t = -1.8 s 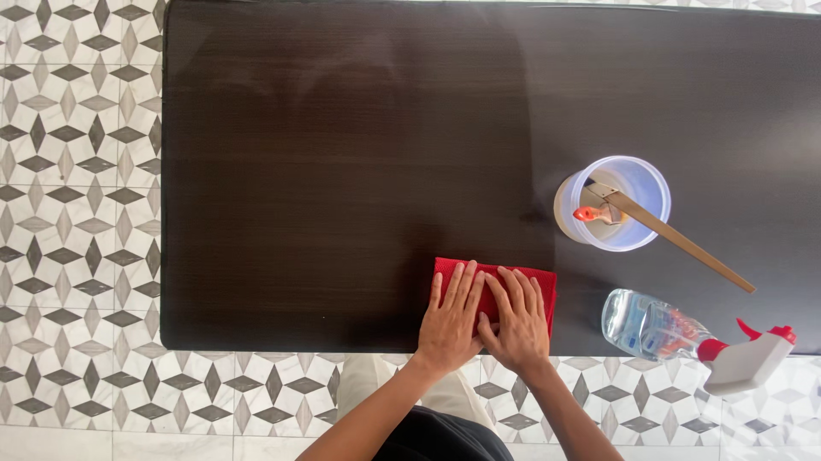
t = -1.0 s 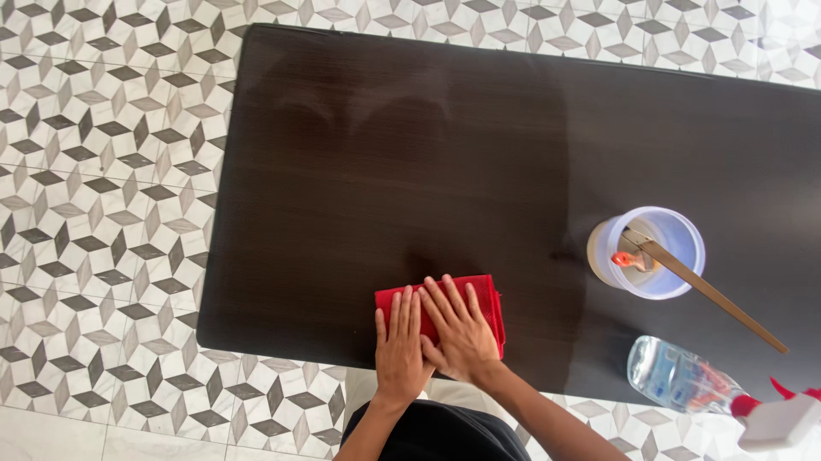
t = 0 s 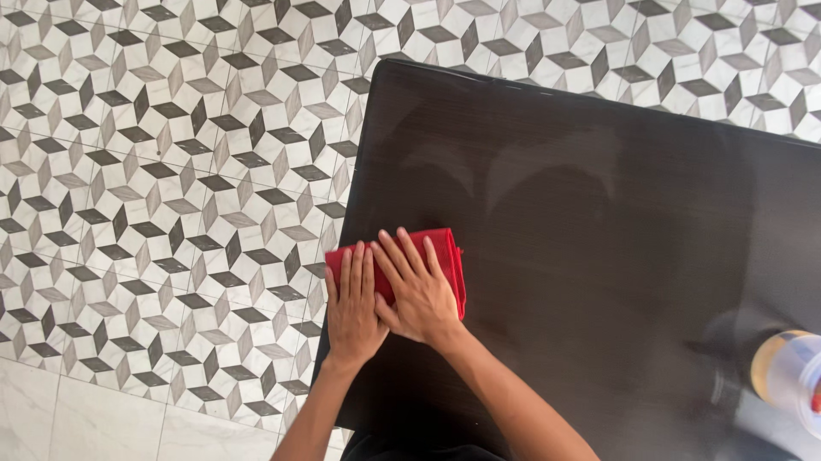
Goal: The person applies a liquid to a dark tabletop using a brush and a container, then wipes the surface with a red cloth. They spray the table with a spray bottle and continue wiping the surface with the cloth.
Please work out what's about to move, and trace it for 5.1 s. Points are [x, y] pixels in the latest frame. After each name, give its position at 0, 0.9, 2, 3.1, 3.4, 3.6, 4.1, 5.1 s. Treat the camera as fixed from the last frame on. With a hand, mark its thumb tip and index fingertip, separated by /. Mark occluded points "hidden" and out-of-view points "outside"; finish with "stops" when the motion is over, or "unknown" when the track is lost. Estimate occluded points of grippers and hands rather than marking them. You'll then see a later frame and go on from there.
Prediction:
red folded cloth: [395, 280] [458, 131] [462, 330] [569, 214] [552, 309] [528, 368] [527, 286] [579, 220]
left hand: [393, 295]/[364, 251] [462, 145]/[440, 80] [466, 340]/[436, 292] [567, 228]/[556, 172] [554, 322]/[539, 269] [522, 372]/[511, 326] [518, 297]/[501, 254] [576, 229]/[576, 177]
right hand: [376, 297]/[378, 243] [448, 129]/[458, 86] [450, 341]/[450, 295] [559, 229]/[571, 180] [541, 322]/[555, 274] [522, 372]/[532, 326] [514, 297]/[517, 249] [577, 228]/[597, 184]

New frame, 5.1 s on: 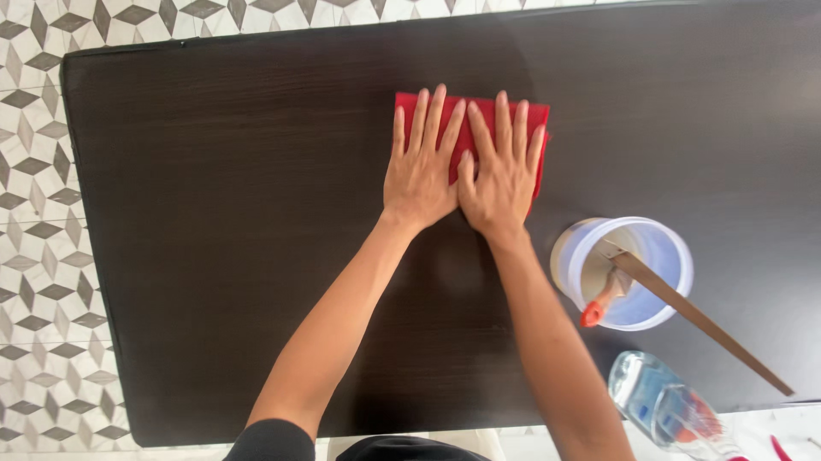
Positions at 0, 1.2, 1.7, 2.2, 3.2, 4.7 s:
red folded cloth: [470, 149] [478, 350] [476, 354] [476, 348] [475, 360] [491, 266]
left hand: [471, 160]/[457, 103] [475, 364]/[464, 316] [483, 369]/[466, 323] [485, 368]/[466, 320] [453, 361]/[450, 328] [464, 272]/[453, 231]
right hand: [467, 157]/[476, 105] [472, 364]/[481, 318] [478, 372]/[482, 325] [472, 366]/[479, 317] [482, 350]/[480, 320] [471, 283]/[469, 236]

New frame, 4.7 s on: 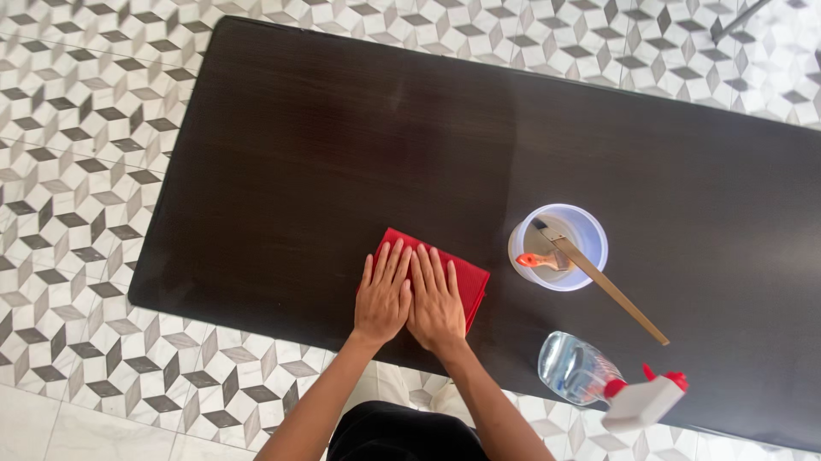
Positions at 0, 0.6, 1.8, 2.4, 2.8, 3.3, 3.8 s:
red folded cloth: [427, 282] [444, 251] [416, 306] [384, 364] [365, 366] [358, 369] [333, 366]
clear spray bottle with white and red trigger: [599, 382] [599, 382] [599, 382] [549, 404] [474, 416] [447, 387] [398, 352]
left hand: [406, 281]/[405, 249] [430, 250]/[427, 217] [429, 342]/[427, 327] [347, 353]/[377, 339] [334, 356]/[360, 346] [325, 363]/[354, 349] [294, 366]/[325, 342]
right hand: [408, 291]/[416, 254] [428, 255]/[440, 221] [553, 378]/[639, 376] [527, 362]/[550, 344] [454, 367]/[460, 362] [439, 328]/[445, 333] [377, 304]/[388, 310]

